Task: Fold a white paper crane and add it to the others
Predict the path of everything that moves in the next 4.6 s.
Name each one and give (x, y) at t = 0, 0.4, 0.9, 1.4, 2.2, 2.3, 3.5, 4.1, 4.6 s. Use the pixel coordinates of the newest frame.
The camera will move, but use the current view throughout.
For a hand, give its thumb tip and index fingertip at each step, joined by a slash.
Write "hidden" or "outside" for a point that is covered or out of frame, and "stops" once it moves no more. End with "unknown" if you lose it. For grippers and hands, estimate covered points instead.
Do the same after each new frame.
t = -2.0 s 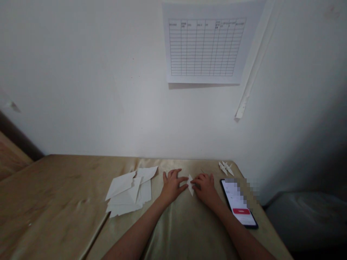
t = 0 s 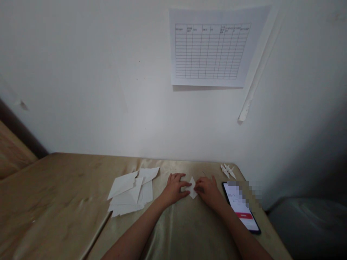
left hand: (189, 194)/(192, 186) (189, 196)/(191, 189) (189, 197)/(190, 189) (191, 196)/(190, 189) (189, 191)/(191, 187) (189, 191)/(191, 187) (189, 185)/(189, 186) stops
right hand: (199, 189)/(194, 191) (197, 193)/(194, 195) (196, 194)/(194, 195) (197, 187)/(195, 188) (197, 188)/(194, 188) (197, 188)/(194, 189) (196, 183)/(196, 185) (195, 184)/(197, 184) (196, 185)/(196, 181)

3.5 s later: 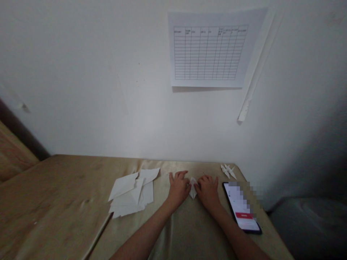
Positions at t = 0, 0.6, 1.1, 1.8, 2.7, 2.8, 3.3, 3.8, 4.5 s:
left hand: (190, 186)/(190, 187) (190, 187)/(191, 183) (191, 187)/(192, 182) (190, 186)/(191, 184) (189, 187)/(191, 184) (190, 188)/(191, 184) (191, 194)/(191, 184) (192, 195)/(191, 184) (193, 201)/(191, 184)
right hand: (196, 184)/(196, 185) (196, 184)/(197, 184) (197, 186)/(197, 182) (197, 185)/(197, 184) (202, 188)/(197, 180) (201, 189)/(196, 183) (198, 188)/(196, 186) stops

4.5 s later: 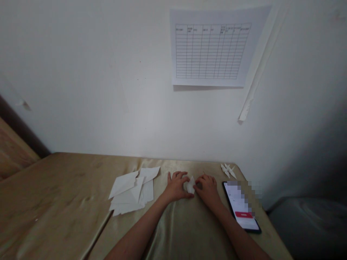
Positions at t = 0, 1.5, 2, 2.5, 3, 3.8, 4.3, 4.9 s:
left hand: (193, 199)/(191, 183) (192, 185)/(190, 181) (191, 184)/(190, 183) (191, 181)/(190, 181) (190, 180)/(189, 179) unknown

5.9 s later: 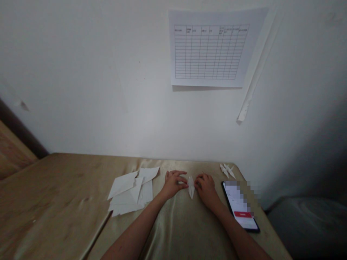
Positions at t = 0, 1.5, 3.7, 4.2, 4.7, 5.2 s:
right hand: (197, 185)/(195, 184) (188, 196)/(192, 186) (194, 181)/(194, 182) (194, 181)/(194, 182) (197, 179)/(196, 180) (198, 179)/(195, 178)

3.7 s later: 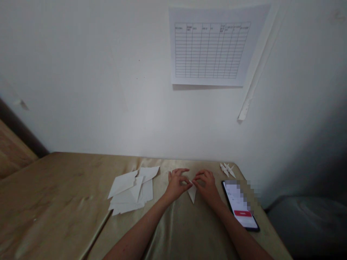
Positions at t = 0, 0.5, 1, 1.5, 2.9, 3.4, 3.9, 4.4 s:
left hand: (192, 186)/(191, 186) (193, 185)/(192, 184) (192, 187)/(191, 187) (189, 184)/(189, 185) (188, 185)/(189, 184) (189, 187)/(191, 184) (188, 188)/(191, 182) (190, 188)/(191, 176)

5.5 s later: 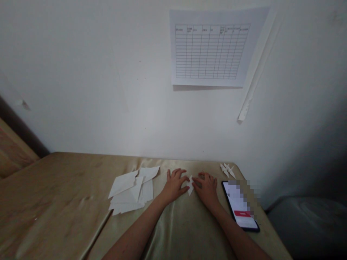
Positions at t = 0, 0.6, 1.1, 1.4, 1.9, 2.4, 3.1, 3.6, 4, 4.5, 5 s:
left hand: (188, 189)/(190, 181) (189, 189)/(190, 183) (190, 191)/(191, 176) (190, 190)/(190, 175) (191, 196)/(191, 181) (191, 193)/(192, 182) (187, 188)/(188, 184) stops
right hand: (194, 183)/(193, 179) (194, 186)/(193, 185) (194, 185)/(192, 177) (194, 185)/(192, 175) (197, 182)/(192, 175) (199, 183)/(191, 179) (194, 187)/(192, 187) (194, 185)/(192, 186) (194, 183)/(193, 184) stops

